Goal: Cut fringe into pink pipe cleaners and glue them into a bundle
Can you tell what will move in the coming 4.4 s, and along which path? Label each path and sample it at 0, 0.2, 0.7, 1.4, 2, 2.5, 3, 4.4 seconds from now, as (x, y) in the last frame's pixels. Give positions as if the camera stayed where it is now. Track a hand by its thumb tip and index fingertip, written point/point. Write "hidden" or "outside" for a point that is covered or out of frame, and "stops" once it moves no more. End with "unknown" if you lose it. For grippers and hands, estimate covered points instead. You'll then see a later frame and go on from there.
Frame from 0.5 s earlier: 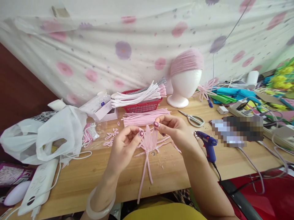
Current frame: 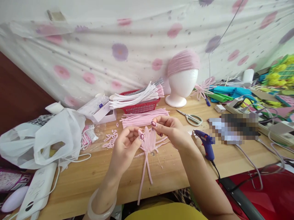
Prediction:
folded pink pipe cleaner bundle: (148, 141) (147, 142) (141, 133) (137, 123) (140, 120) (143, 121) (143, 121) (144, 119)
left hand: (142, 136)/(141, 132) (142, 133)/(144, 130) (139, 124)/(138, 127) (131, 108)/(130, 111) (131, 108)/(130, 110) (135, 110)/(133, 112) stops
right hand: (150, 126)/(153, 127) (149, 127)/(151, 129) (157, 120)/(150, 121) (153, 129)/(152, 132) (157, 128)/(150, 124) (157, 130)/(152, 126) (160, 131)/(150, 129) (168, 113)/(167, 118)

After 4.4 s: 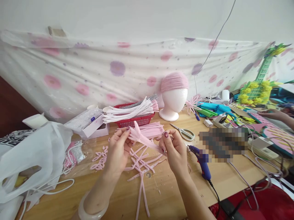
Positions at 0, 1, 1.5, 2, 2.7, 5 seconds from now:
folded pink pipe cleaner bundle: (142, 138) (107, 128) (112, 131) (115, 135) (139, 157) (149, 158)
left hand: (132, 129)/(129, 129) (89, 121)/(86, 121) (95, 121)/(93, 121) (101, 122)/(101, 120) (135, 143)/(130, 142) (145, 143)/(143, 147)
right hand: (166, 132)/(165, 136) (165, 139)/(165, 124) (164, 141)/(164, 132) (162, 136)/(157, 132) (181, 161)/(183, 161) (221, 163)/(190, 165)

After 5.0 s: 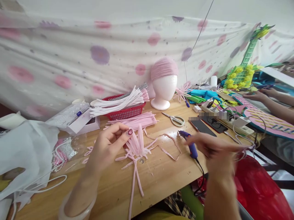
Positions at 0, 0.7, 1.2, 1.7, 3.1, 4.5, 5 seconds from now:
folded pink pipe cleaner bundle: (136, 145) (145, 150) (145, 151) (145, 152) (141, 150) (134, 151) (133, 144)
left hand: (132, 131)/(131, 135) (144, 138)/(142, 142) (143, 137)/(142, 141) (146, 140)/(143, 142) (144, 141)/(138, 142) (136, 136)/(135, 139) (133, 130)/(132, 133)
right hand: (203, 141)/(177, 147) (147, 128)/(154, 140) (145, 128)/(153, 140) (145, 129)/(154, 141) (144, 129)/(151, 141) (161, 126)/(157, 138) unknown

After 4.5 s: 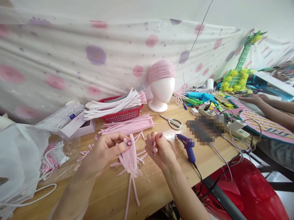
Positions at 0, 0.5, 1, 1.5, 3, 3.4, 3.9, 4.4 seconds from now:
folded pink pipe cleaner bundle: (129, 159) (128, 152) (127, 151) (131, 146) (136, 158) (139, 158) (138, 158) (104, 160)
left hand: (131, 142)/(130, 146) (128, 136)/(127, 139) (127, 133)/(124, 136) (127, 130)/(126, 133) (134, 143)/(132, 147) (133, 144)/(134, 147) (130, 144)/(135, 143) (95, 130)/(100, 136)

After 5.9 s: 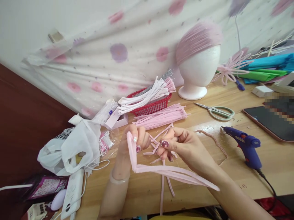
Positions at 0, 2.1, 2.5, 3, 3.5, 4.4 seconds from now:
folded pink pipe cleaner bundle: (137, 165) (159, 144) (160, 142) (166, 142) (167, 141) (167, 129)
left hand: (130, 136)/(132, 145) (156, 130)/(155, 128) (158, 128)/(158, 129) (159, 127)/(158, 126) (161, 128)/(160, 127) (171, 133)/(174, 135)
right hand: (160, 141)/(165, 148) outside (172, 156)/(171, 156) (174, 154)/(172, 150) (173, 157)/(174, 151) (167, 145)/(168, 136)

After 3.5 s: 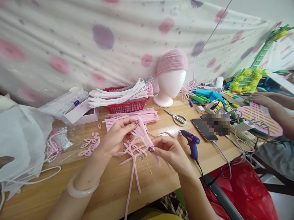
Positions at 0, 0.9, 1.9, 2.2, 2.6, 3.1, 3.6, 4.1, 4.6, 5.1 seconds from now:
folded pink pipe cleaner bundle: (145, 137) (147, 126) (143, 127) (142, 121) (140, 130) (140, 138) (140, 134) (148, 134) (146, 142) (134, 128)
left hand: (142, 125)/(140, 124) (150, 129)/(153, 132) (145, 123)/(145, 128) (147, 128)/(146, 135) (125, 113)/(143, 124) (142, 124)/(142, 138) (141, 123)/(140, 137) (146, 126)/(147, 124) (145, 133)/(146, 132) (126, 126)/(140, 123)
right hand: (149, 152)/(150, 147) (146, 141)/(147, 133) (145, 135)/(140, 144) (144, 138)/(144, 150) (146, 146)/(143, 157) (148, 132)/(146, 137) (150, 131)/(148, 140) (184, 128)/(179, 133) (170, 132)/(171, 134) (159, 135)/(158, 135)

